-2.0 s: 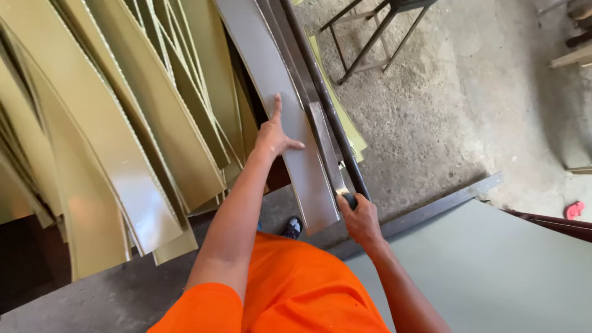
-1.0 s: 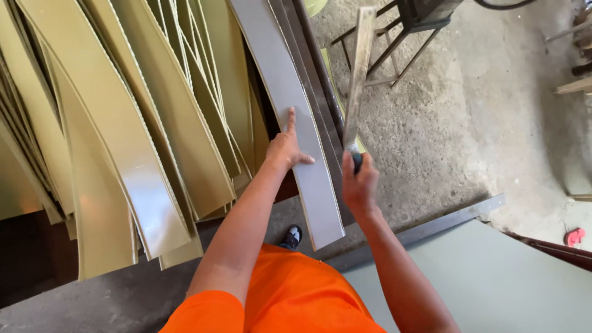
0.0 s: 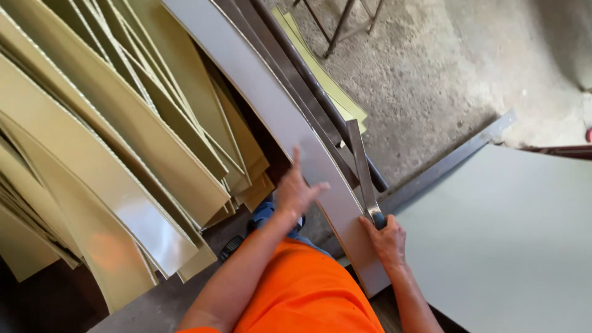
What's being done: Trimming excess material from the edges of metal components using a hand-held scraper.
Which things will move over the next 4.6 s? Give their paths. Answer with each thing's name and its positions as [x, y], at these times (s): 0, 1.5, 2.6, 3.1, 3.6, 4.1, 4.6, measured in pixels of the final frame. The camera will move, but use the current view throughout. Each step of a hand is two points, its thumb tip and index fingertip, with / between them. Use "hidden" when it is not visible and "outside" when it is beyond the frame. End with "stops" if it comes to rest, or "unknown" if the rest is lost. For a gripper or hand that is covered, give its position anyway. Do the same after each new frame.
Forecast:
flat steel scraper with dark handle: [364, 176] [340, 169] [313, 124] [313, 95] [311, 116] [288, 84] [270, 59]
curved grey and olive metal strip: [289, 131] [301, 163] [300, 149] [301, 146] [298, 140] stops
left hand: [328, 188]/[290, 145] [313, 177]/[278, 130] [293, 136]/[254, 86] [294, 137]/[256, 89] [274, 105]/[233, 58] [275, 103]/[236, 55] [277, 103]/[238, 57]
right hand: [361, 218]/[380, 226] [358, 209]/[374, 215] [332, 158]/[347, 167] [328, 138]/[341, 148] [329, 151]/[345, 158] [308, 120]/[323, 122] [290, 93]/[307, 98]

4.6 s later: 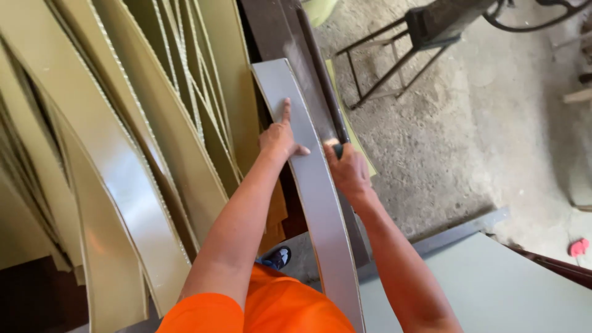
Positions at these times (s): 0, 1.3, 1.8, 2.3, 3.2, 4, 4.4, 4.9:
flat steel scraper with dark handle: [315, 106] [342, 184] [380, 260] [400, 261] [381, 182] [322, 162] [314, 170] [324, 174]
curved grey and olive metal strip: [317, 190] [321, 204] [323, 202] [382, 203] hidden hidden hidden hidden
curved grey and olive metal strip: [106, 153] [106, 153] [106, 153] [106, 153] [106, 153] [61, 82] [44, 106] [240, 82]
left hand: [308, 151]/[283, 93] [307, 152]/[281, 90] [314, 151]/[285, 92] [355, 117]/[360, 126] [345, 249]/[326, 238] [162, 183]/[99, 189] [151, 215]/[87, 218] [267, 178]/[268, 196]
right hand: [326, 147]/[342, 155] [344, 224]/[357, 231] [360, 300]/[366, 312] [424, 329]/[402, 311] [381, 203]/[389, 206] [336, 205]/[347, 195] [334, 209]/[346, 203] [344, 214]/[348, 209]

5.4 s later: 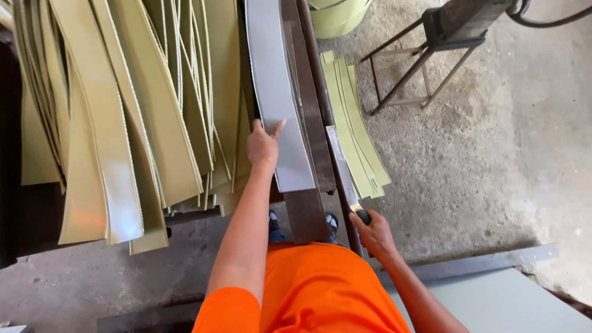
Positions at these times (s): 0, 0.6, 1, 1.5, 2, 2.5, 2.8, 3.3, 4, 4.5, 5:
flat steel scraper with dark handle: [344, 178] [342, 194] [350, 217] [376, 213] [380, 198] [327, 199] [389, 153] [343, 216] [348, 189] [373, 147] [322, 171]
curved grey and olive metal strip: [271, 60] [293, 75] [306, 76] [301, 88] [304, 79] [305, 71] [301, 70] [301, 76] [300, 63] [297, 62] [304, 61]
left hand: [286, 122]/[266, 132] [297, 129]/[279, 112] [296, 130]/[279, 112] [301, 127]/[284, 109] [299, 133]/[284, 115] [298, 132]/[285, 114] [299, 133]/[286, 115] [304, 136]/[291, 116] stops
right hand: [353, 215]/[358, 222] [362, 223]/[359, 226] [368, 241]/[372, 259] [386, 236]/[388, 255] [383, 223]/[375, 240] [338, 223]/[343, 240] [384, 183]/[375, 200] [356, 244]/[357, 252] [349, 208]/[351, 224] [360, 177]/[357, 194] [328, 191]/[333, 206]

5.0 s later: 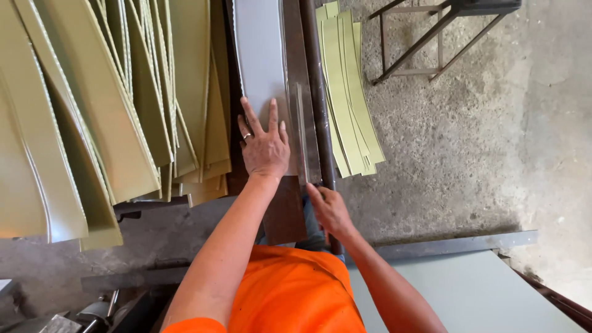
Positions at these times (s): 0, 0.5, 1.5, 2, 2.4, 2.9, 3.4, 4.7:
flat steel scraper with dark handle: [305, 162] [351, 151] [295, 150] [347, 148] [363, 242] [377, 240] [374, 224] [372, 193]
curved grey and olive metal strip: [259, 46] [254, 50] [256, 52] [277, 59] [279, 109] [279, 120] [283, 127] [279, 136]
left hand: [283, 126]/[274, 98] [275, 94]/[273, 69] [275, 100]/[274, 75] [294, 89]/[290, 62] [302, 170]/[296, 139] [296, 156]/[298, 130] [298, 155]/[301, 128] [298, 161]/[293, 132]
right hand: [309, 187]/[314, 202] [349, 182]/[346, 197] [308, 169]/[307, 186] [327, 202]/[344, 207] [337, 284]/[354, 288] [358, 291]/[362, 302] [363, 259]/[352, 271] [355, 230]/[346, 244]

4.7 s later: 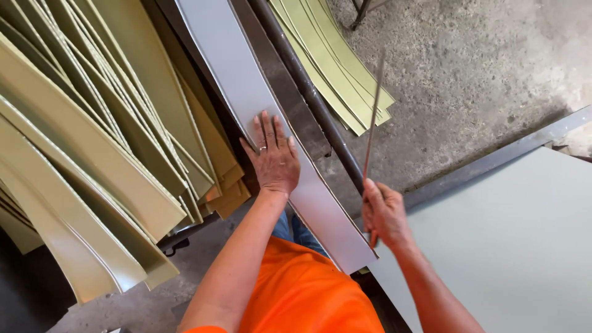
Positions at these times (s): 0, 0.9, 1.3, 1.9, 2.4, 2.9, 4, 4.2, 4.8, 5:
flat steel scraper with dark handle: [370, 143] [413, 166] [398, 159] [350, 185] [347, 184] [337, 173] [399, 199] [435, 182] [347, 209] [407, 171]
curved grey and olive metal strip: [264, 125] [281, 143] [279, 147] [283, 149] [286, 159] [289, 163] [313, 192] [315, 194] [312, 191] [311, 196]
left hand: [290, 141]/[274, 116] [296, 138]/[287, 112] [296, 140]/[290, 114] [294, 135]/[279, 112] [279, 116]/[269, 92] [280, 118]/[271, 93] [296, 131]/[290, 106] stops
right hand: [365, 183]/[364, 201] [409, 210]/[405, 217] [395, 195]/[393, 215] [363, 221]/[370, 234] [367, 190]/[367, 209] [350, 200]/[358, 216] [397, 244]/[408, 246] [420, 232]/[418, 239] [369, 235]/[376, 245] [385, 212]/[384, 227]

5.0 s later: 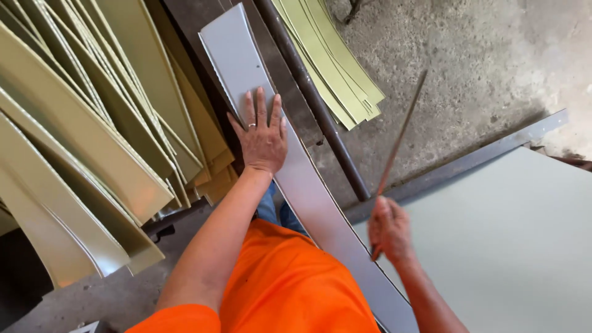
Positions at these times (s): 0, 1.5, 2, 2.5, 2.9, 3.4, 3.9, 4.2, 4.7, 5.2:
flat steel scraper with dark handle: [392, 162] [304, 149] [320, 143] [314, 138] [304, 143] [303, 111] [297, 110] [285, 114] [320, 66] [305, 104]
curved grey and olive metal strip: [298, 185] [293, 178] [296, 183] [294, 180] [295, 176] [297, 175] [297, 174] [301, 175] [299, 172] [308, 171]
left hand: [282, 119]/[276, 93] [263, 90]/[253, 64] [263, 76]/[254, 54] [250, 72]/[242, 47] [249, 73]/[241, 45] [250, 69]/[241, 43] [249, 72]/[235, 47] [248, 73]/[235, 48] [250, 77]/[236, 50] [256, 76]/[242, 50]
right hand: [370, 202]/[369, 217] [318, 175]/[328, 192] [330, 173]/[339, 182] [332, 140]/[334, 162] [331, 142]/[332, 159] [314, 142]/[327, 162] [310, 133]/[324, 152] [305, 133]/[320, 150] [326, 91]/[334, 120] [309, 149]/[326, 154]

